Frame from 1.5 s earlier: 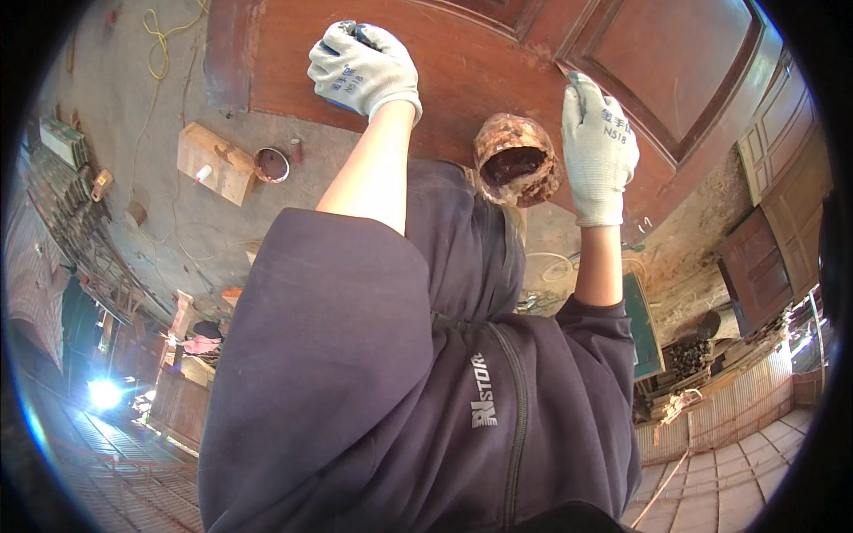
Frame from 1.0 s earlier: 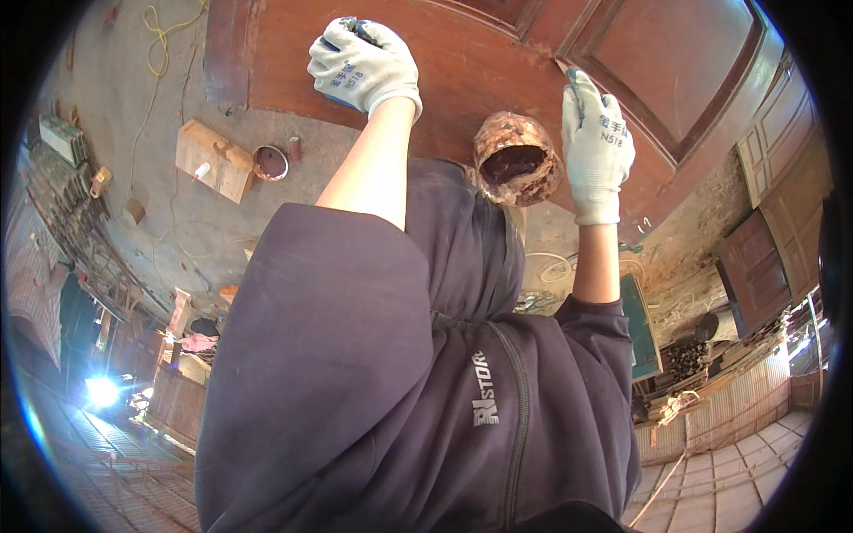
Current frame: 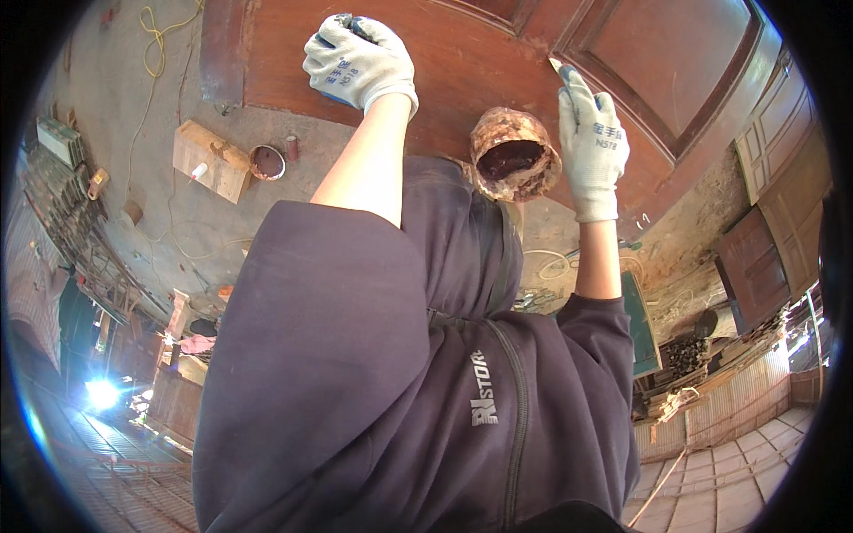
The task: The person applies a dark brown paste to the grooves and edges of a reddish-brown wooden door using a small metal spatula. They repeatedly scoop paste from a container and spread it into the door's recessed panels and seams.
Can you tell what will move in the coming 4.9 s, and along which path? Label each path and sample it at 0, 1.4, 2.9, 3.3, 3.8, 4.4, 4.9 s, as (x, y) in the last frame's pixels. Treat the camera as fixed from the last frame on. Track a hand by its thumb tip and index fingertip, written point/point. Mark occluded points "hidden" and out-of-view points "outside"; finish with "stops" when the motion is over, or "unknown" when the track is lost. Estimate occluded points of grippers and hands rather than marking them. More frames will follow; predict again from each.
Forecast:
small metal spatula: (558, 68) (525, 35) (529, 40) (534, 47) (527, 35) (537, 52) (527, 39)
right hand: (564, 93)/(569, 70) (544, 65)/(537, 45) (547, 69)/(538, 44) (553, 78)/(539, 48) (546, 63)/(534, 36) (553, 74)/(543, 49) (540, 61)/(540, 40)

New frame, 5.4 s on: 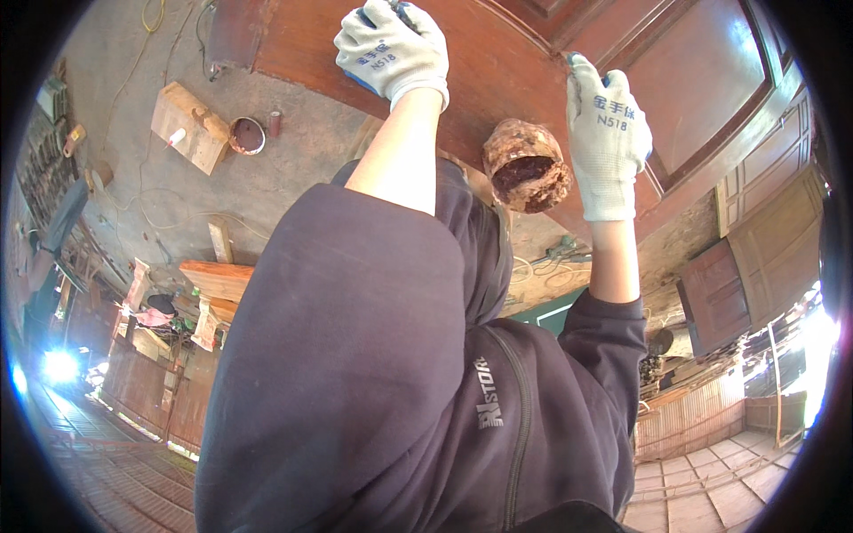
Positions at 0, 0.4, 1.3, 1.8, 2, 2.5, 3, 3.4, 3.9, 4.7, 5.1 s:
small metal spatula: (568, 57) (563, 59) (560, 68) (561, 57) (561, 52) (558, 50) (560, 57) (557, 40) (560, 51) (582, 54) hidden
left hand: (403, 10)/(382, 4) (408, 8)/(387, 1) (401, 10)/(380, 2) (400, 10)/(377, 4) (396, 10)/(375, 5) (401, 9)/(380, 3) (400, 9)/(379, 3) (400, 9)/(379, 5) (401, 10)/(382, 4) (402, 11)/(381, 4) (385, 13)/(364, 7)
right hand: (575, 81)/(576, 62) (574, 90)/(573, 67) (570, 95)/(569, 70) (570, 88)/(569, 62) (571, 82)/(572, 56) (573, 87)/(567, 63) (586, 87)/(573, 68) (576, 57)/(574, 43) (580, 73)/(574, 53) (603, 87)/(599, 72) (550, 205)/(555, 181)

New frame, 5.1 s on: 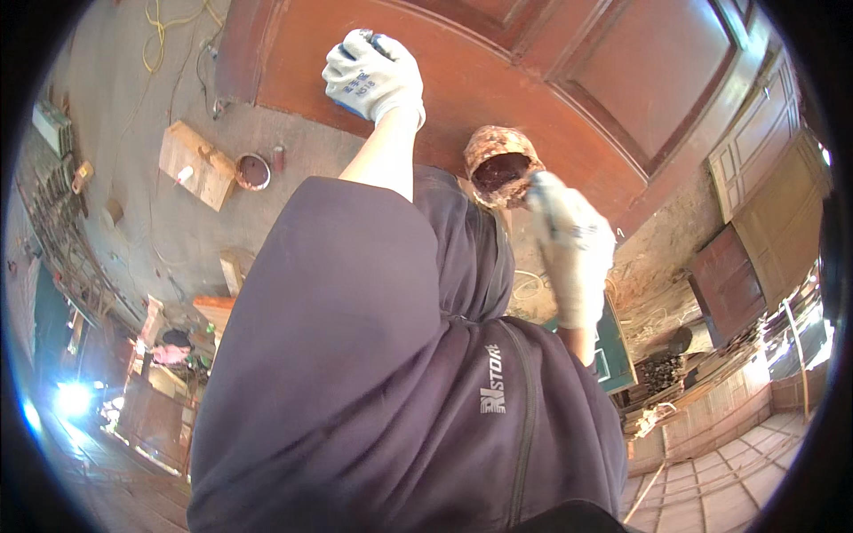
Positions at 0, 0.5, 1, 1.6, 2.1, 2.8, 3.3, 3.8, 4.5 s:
paste-crusted round container: (503, 167) (503, 167) (516, 171) (512, 171) (516, 173) (530, 175) (538, 182) (542, 187) (539, 195)
small metal spatula: hidden hidden hidden (533, 58) (597, 131) (566, 170) (546, 194) stops
left hand: (379, 40)/(361, 36) (434, 66)/(428, 48) (478, 154)/(522, 115) (478, 152)/(516, 115) (485, 146)/(525, 115) (488, 149)/(530, 124) (486, 149)/(535, 121) (495, 153)/(544, 134) (488, 157)/(539, 132)
right hand: (538, 201)/(541, 177) (520, 163)/(522, 158) (566, 120)/(568, 103) (551, 75)/(544, 59) (605, 158)/(605, 140) (516, 181)/(516, 170) (556, 215)/(554, 200) (525, 180)/(525, 168) (557, 208)/(559, 195)

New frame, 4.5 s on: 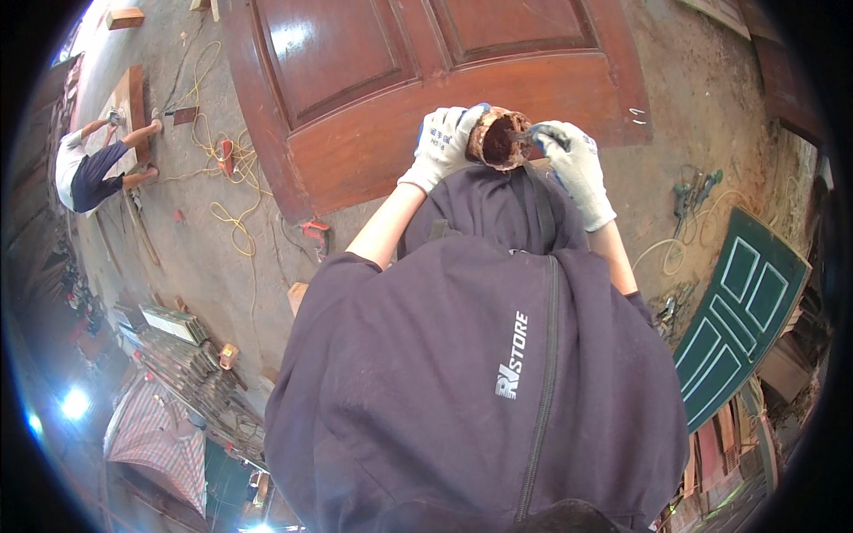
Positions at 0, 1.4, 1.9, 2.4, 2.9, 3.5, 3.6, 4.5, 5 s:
paste-crusted round container: (500, 139) (496, 146) (502, 144) (506, 140) (535, 118) (532, 121) (534, 124) (539, 128) (539, 129)
small metal spatula: (521, 137) (506, 158) (516, 156) (526, 166) (591, 151) (607, 60) (601, 62) stops
left hand: (482, 154)/(483, 106) (480, 159)/(489, 117) (482, 157)/(493, 112) (490, 158)/(494, 105) (529, 150)/(516, 85) (505, 142)/(509, 92) (506, 142)/(509, 93) stops
right hand: (540, 138)/(535, 129) (517, 161)/(509, 154) (530, 156)/(523, 150) (544, 172)/(542, 169) (598, 164)/(590, 157) (616, 79)/(615, 59) (610, 82)/(610, 62) (601, 77)/(603, 58) (601, 75)/(603, 58)

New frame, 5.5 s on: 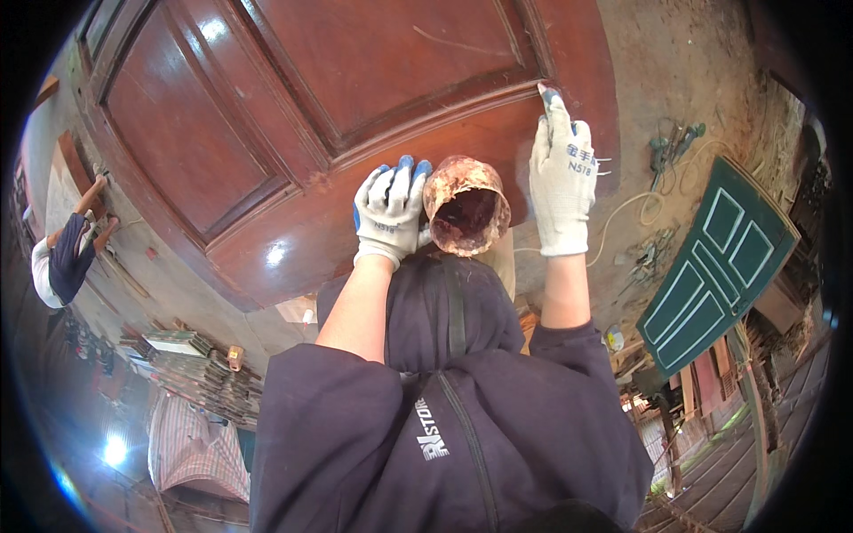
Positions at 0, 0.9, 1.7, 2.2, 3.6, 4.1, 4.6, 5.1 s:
small metal spatula: (544, 92) (547, 84) (563, 95) (560, 76) (564, 84) (575, 88) (563, 84) (561, 92)
right hand: (547, 122)/(554, 94) (539, 119)/(553, 90) (571, 124)/(568, 97) (571, 102)/(570, 78) (575, 113)/(570, 89) (582, 115)/(577, 94) (579, 113)/(570, 89) (570, 117)/(569, 90)

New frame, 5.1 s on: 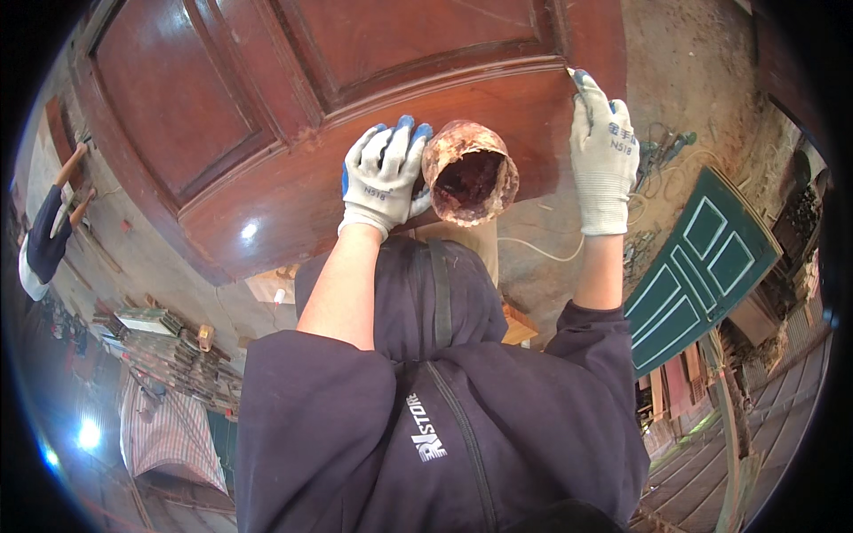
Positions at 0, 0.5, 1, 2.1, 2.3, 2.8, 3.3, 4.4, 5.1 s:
small metal spatula: (573, 75) (574, 70) (587, 62) (563, 69) (584, 71) (581, 68) (573, 70) (578, 60) (571, 63)
right hand: (580, 100)/(582, 74) (583, 97)/(584, 75) (596, 86)/(597, 61) (561, 99)/(573, 72) (589, 91)/(591, 71) (588, 89)/(589, 69) (580, 91)/(579, 68) (567, 84)/(580, 61) (554, 93)/(576, 71)

